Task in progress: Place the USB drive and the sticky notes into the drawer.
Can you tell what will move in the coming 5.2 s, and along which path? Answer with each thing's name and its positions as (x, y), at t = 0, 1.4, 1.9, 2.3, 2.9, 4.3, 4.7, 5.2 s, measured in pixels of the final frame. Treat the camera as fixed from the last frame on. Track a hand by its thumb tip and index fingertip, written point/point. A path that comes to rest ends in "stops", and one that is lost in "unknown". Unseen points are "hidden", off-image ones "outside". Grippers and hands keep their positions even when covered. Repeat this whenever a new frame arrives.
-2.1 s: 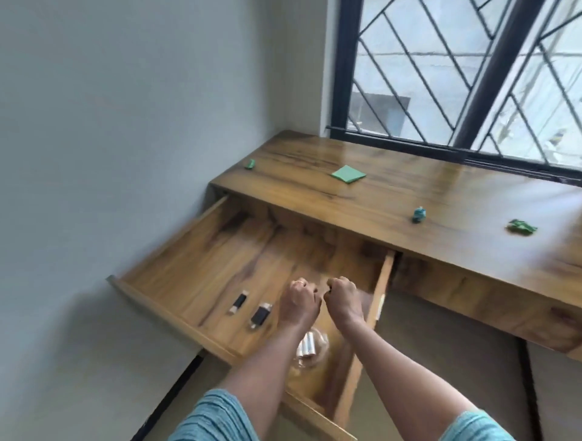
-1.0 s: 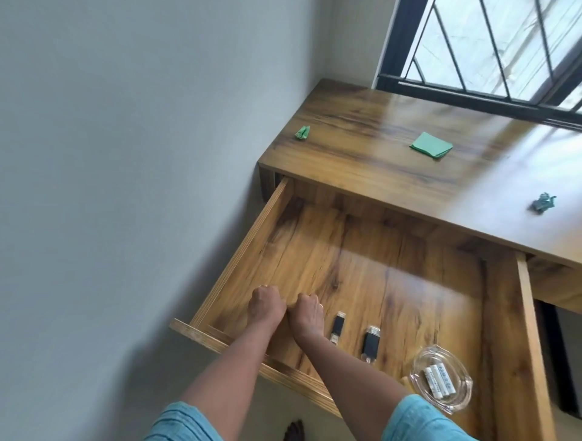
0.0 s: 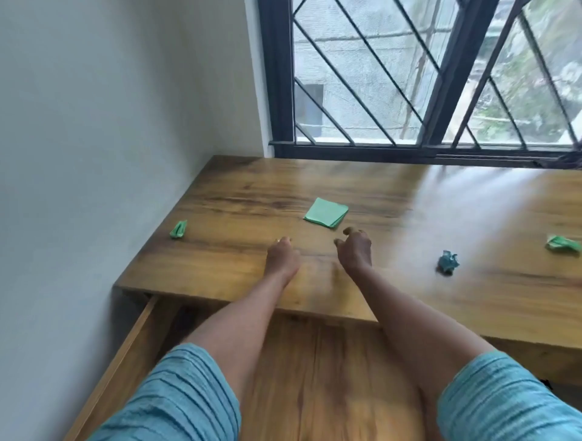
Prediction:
green sticky note pad: (326, 213) (301, 296) (193, 403) outside outside outside outside hidden
wooden desk drawer: (314, 391) (314, 391) (314, 391) (314, 391) (314, 391) (314, 391) (314, 391) (290, 425)
left hand: (290, 249)/(288, 238) (286, 307)/(281, 295) (172, 417)/(178, 392) outside/(149, 431) outside/(134, 436) outside outside outside
right hand: (339, 239)/(346, 231) (321, 317)/(318, 302) (226, 403)/(230, 395) outside/(205, 440) outside outside outside outside

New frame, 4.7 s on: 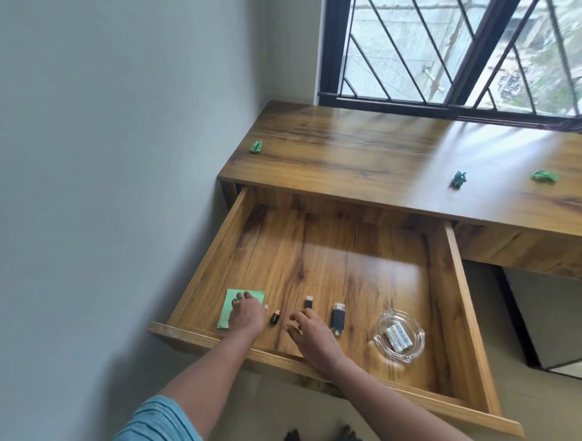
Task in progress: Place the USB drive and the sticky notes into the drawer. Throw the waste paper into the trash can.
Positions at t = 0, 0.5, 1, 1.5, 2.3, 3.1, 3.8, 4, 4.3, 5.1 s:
green sticky note pad: (239, 307) (256, 306) (256, 306) (256, 306) (256, 306) hidden hidden hidden hidden hidden
wooden desk drawer: (327, 291) (330, 292) (331, 279) (336, 247) (335, 243) (324, 238) (306, 249) stops
small crumpled green paper: (256, 146) (256, 146) (256, 146) (256, 146) (256, 146) (256, 146) (256, 146) (256, 146) (256, 146) (257, 165)
crumpled teal paper: (458, 179) (458, 179) (458, 179) (458, 179) (458, 179) (458, 179) hidden hidden hidden (284, 163)
left hand: (264, 305)/(245, 294) (287, 381)/(280, 369) (290, 338)/(283, 333) (306, 252)/(272, 227) (314, 222)/(294, 217) (336, 198)/(314, 187) (380, 167)/(383, 159) (350, 161)/(352, 153) (290, 149)/(285, 142) (258, 167)/(252, 159)
right hand: (285, 321)/(285, 308) (318, 383)/(299, 372) (316, 345)/(301, 338) (339, 274)/(317, 252) (347, 255)/(336, 244) (361, 227)/(349, 227) (457, 177)/(451, 172) (437, 171)/(430, 170) (373, 171)/(368, 163) (286, 174)/(283, 171)

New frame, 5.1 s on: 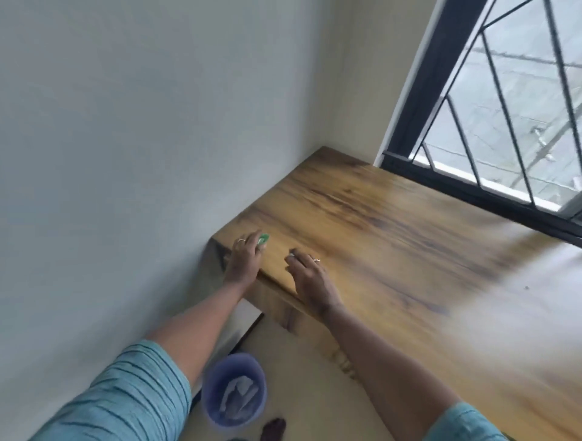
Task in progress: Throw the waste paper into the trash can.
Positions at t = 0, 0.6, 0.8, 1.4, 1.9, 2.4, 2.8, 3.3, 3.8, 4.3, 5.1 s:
small crumpled green paper: (263, 240) (208, 392) (214, 397) hidden hidden hidden hidden hidden hidden hidden hidden
crumpled teal paper: (292, 256) (245, 382) (244, 385) (225, 382) hidden hidden hidden hidden hidden hidden hidden
left hand: (261, 245)/(259, 231) (213, 395)/(213, 392) (216, 399)/(217, 404) (208, 412)/(210, 407) (242, 403)/(248, 382) outside outside outside outside outside (284, 433)/(279, 405)
right hand: (290, 272)/(287, 266) (242, 384)/(239, 382) (242, 389)/(238, 382) (237, 413)/(236, 398) (265, 410)/(267, 389) outside outside outside outside outside outside

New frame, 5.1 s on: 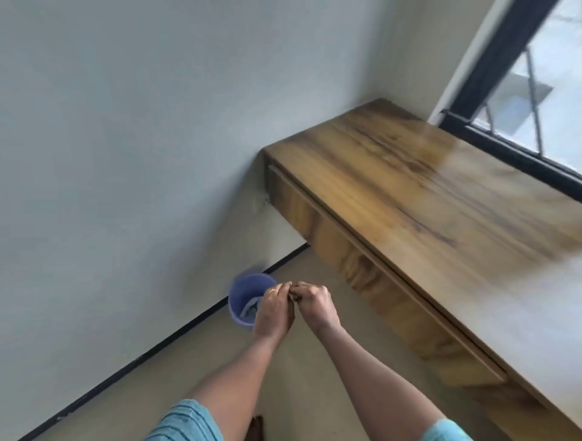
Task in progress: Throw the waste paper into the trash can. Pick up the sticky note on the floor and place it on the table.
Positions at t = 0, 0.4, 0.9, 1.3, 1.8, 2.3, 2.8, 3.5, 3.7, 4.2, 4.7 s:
left hand: (288, 291)/(289, 277) (251, 313)/(255, 312) (250, 309)/(251, 312) (224, 335)/(216, 334) outside outside outside outside outside outside outside
right hand: (296, 299)/(288, 304) (268, 303)/(258, 296) (267, 304)/(258, 301) (237, 328)/(228, 326) outside outside outside outside outside outside (93, 437)/(96, 423)

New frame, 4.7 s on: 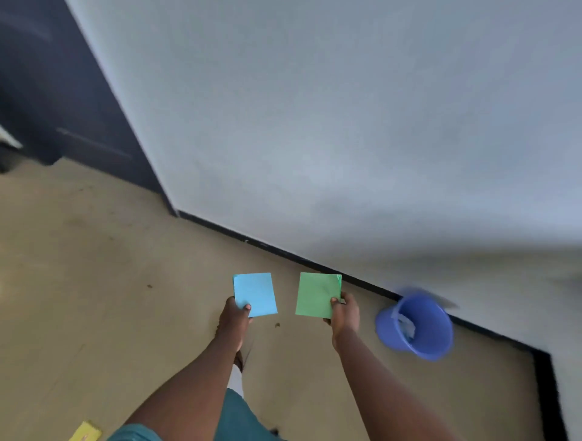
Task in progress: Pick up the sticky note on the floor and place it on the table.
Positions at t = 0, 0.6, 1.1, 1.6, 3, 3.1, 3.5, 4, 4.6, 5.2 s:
green sticky note pad: (318, 295) outside outside outside hidden hidden hidden hidden hidden hidden
blue sticky note pad: (255, 294) (556, 300) outside outside hidden hidden hidden hidden hidden hidden
left hand: (247, 308)/(243, 303) (537, 310)/(531, 298) outside outside outside/(385, 437) outside outside outside outside outside
right hand: (335, 301)/(335, 293) outside outside outside outside outside outside outside outside outside/(77, 426)

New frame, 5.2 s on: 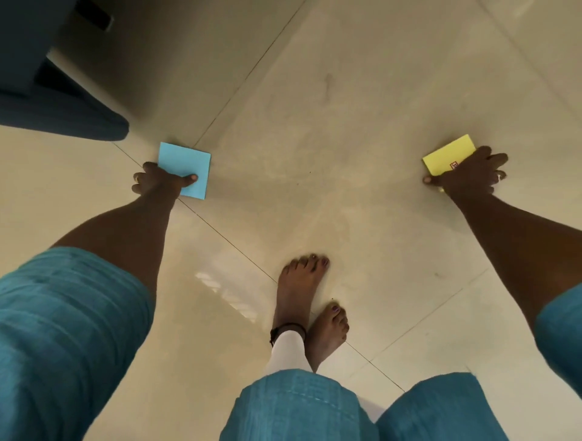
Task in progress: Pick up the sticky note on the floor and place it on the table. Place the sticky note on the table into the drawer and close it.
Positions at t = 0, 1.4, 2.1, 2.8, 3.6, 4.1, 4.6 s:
blue sticky note pad: (184, 170) outside hidden hidden hidden hidden hidden
yellow sticky note pad: (452, 160) outside hidden hidden hidden hidden hidden
left hand: (192, 174)/(152, 172) outside unknown
right hand: (427, 179)/(481, 159) outside unknown

